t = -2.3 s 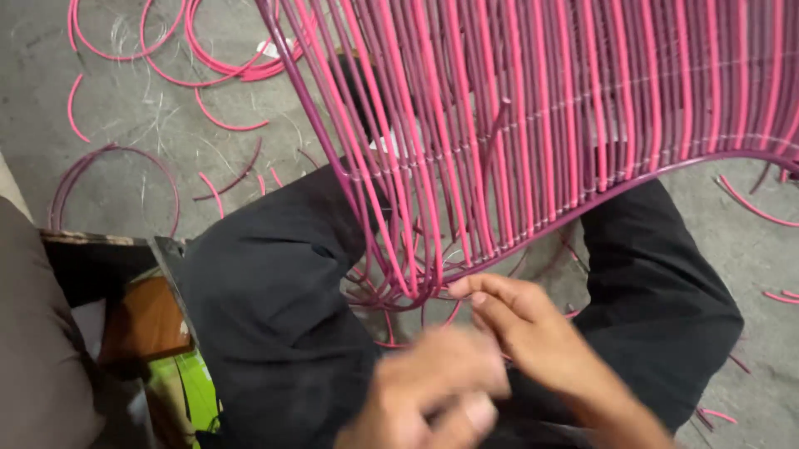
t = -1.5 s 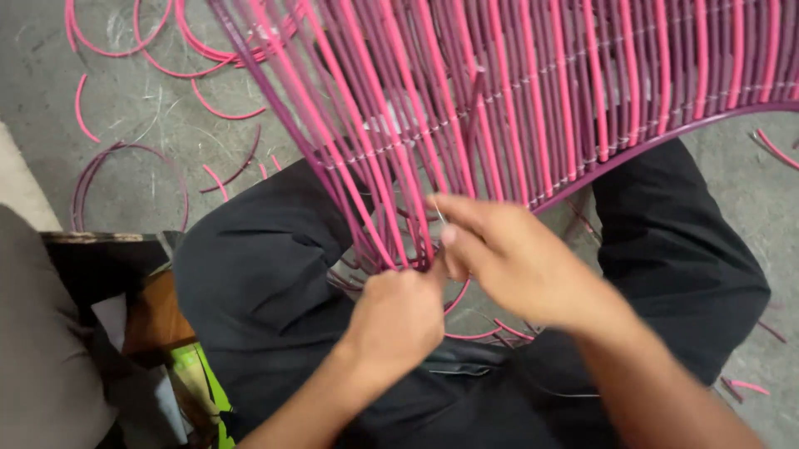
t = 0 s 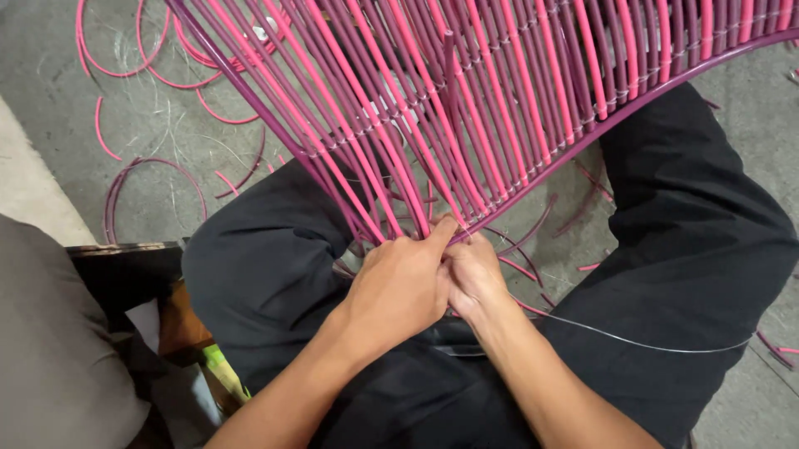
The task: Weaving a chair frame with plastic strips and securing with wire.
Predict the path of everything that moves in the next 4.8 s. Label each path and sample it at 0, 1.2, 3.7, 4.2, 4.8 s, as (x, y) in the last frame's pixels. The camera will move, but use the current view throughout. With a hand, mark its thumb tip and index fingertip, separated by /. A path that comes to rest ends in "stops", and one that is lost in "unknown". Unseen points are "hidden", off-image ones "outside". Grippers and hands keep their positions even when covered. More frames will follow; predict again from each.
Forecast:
thin silver wire: (612, 337) (591, 276) (510, 368) (535, 389) (609, 342)
pink and purple woven chair frame: (462, 81) (463, 66) (397, 103) stops
left hand: (443, 273)/(449, 218) (447, 293)/(444, 226) (480, 348)/(490, 333) (512, 385)/(491, 389) (528, 403)/(495, 406)
right hand: (432, 240)/(434, 220) (487, 321)/(484, 334) unknown

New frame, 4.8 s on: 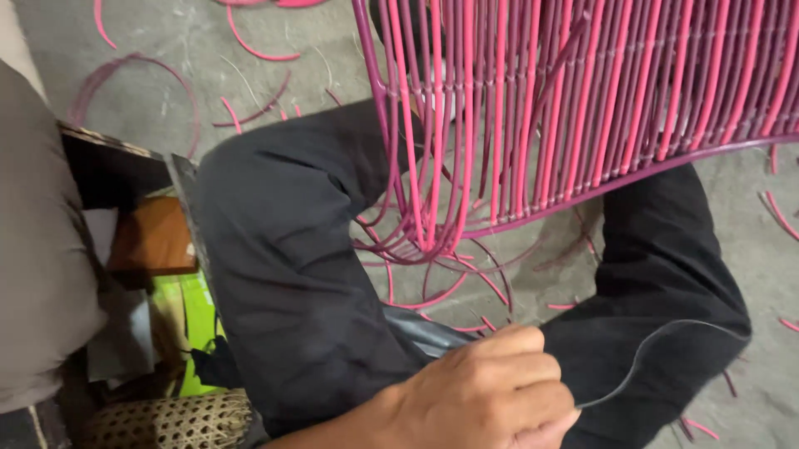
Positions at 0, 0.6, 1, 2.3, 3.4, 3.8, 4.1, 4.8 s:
thin silver wire: (624, 380) (493, 258) (526, 372) (537, 375) (512, 265) (494, 198) (592, 276) (617, 294)
pink and purple woven chair frame: (568, 87) (568, 87) (577, 81) (631, 63) (593, 94) (555, 96) (566, 94) (575, 108)
left hand: (568, 422)/(533, 419) (516, 357)/(501, 350) (501, 209)/(478, 162) (519, 207)/(513, 241) (485, 259)/(491, 221) (476, 262)/(481, 214) (456, 268)/(477, 202) (473, 250)/(487, 230)
right hand: (707, 370)/(664, 356) (502, 285)/(480, 282) (509, 294)/(484, 284) (518, 306)/(496, 309) (536, 291)/(514, 266) (501, 192)/(487, 188) (489, 200)/(491, 207) (496, 239)/(476, 225)

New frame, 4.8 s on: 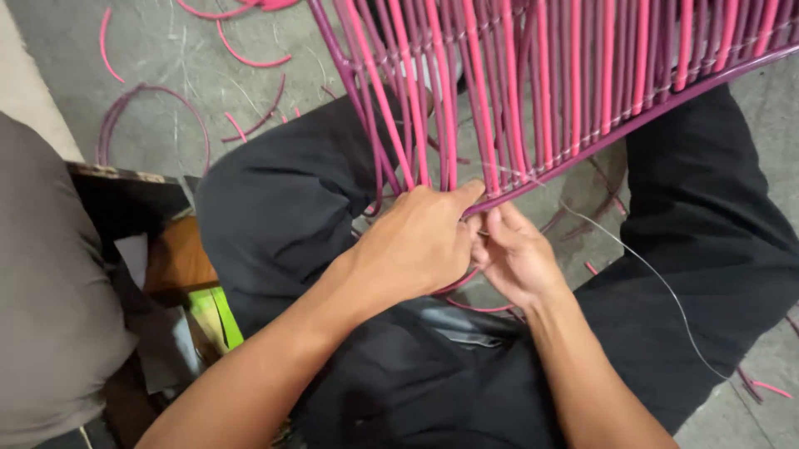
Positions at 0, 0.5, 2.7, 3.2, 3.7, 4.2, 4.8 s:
thin silver wire: (630, 252) (627, 254) (612, 433) (496, 276) (495, 261) (513, 304) (527, 193)
pink and purple woven chair frame: (537, 56) (541, 64) (523, 40) (523, 40) (523, 40) (523, 40) (485, 66)
left hand: (460, 224)/(475, 202) (462, 226)/(473, 211) (600, 413)/(588, 425) (587, 413)/(559, 416) (525, 412)/(502, 404) (507, 359)/(498, 361) (464, 214)/(459, 184)
right hand: (494, 212)/(473, 201) (456, 214)/(455, 204) unknown

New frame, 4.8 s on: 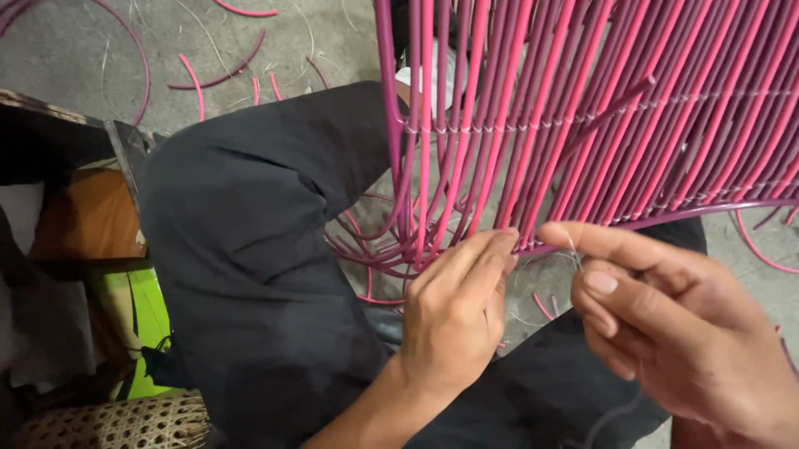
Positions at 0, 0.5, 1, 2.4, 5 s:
thin silver wire: (576, 253) (547, 358) (499, 265) (478, 318) outside
pink and purple woven chair frame: (587, 112) (600, 110) (574, 99) (640, 130) (676, 137)
left hand: (507, 262)/(513, 232) (508, 252)/(507, 241) (508, 236)/(507, 227) (497, 288)/(517, 240) outside
right hand: (601, 266)/(562, 232) (603, 200)/(557, 198) (496, 195)/(485, 184) (471, 215)/(464, 215) unknown

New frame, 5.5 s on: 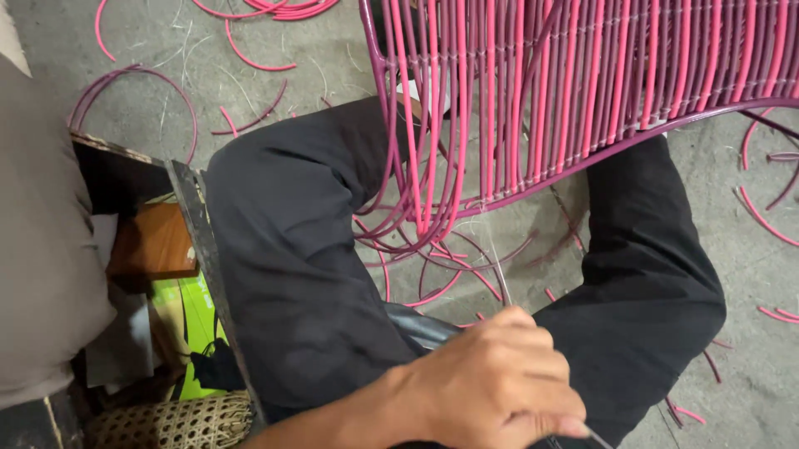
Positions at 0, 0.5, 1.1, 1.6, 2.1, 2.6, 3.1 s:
thin silver wire: (502, 281) (525, 304) (498, 310) (553, 338) (587, 369) (661, 369) (668, 362)
left hand: (578, 439)/(557, 425) outside/(545, 443) (501, 339)/(503, 314) (460, 275)/(475, 203) (477, 253)/(484, 202) (494, 245)/(504, 206) (482, 251)/(497, 206)

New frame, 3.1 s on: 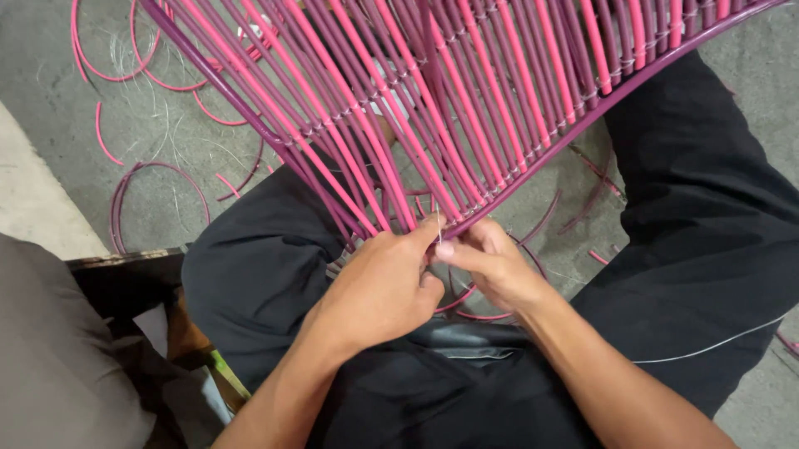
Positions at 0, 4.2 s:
thin silver wire: (680, 355) (431, 218)
pink and purple woven chair frame: (424, 75) outside
left hand: (430, 279)/(441, 220) (479, 371)/(469, 367)
right hand: (444, 254)/(427, 231) (454, 239)/(433, 239)

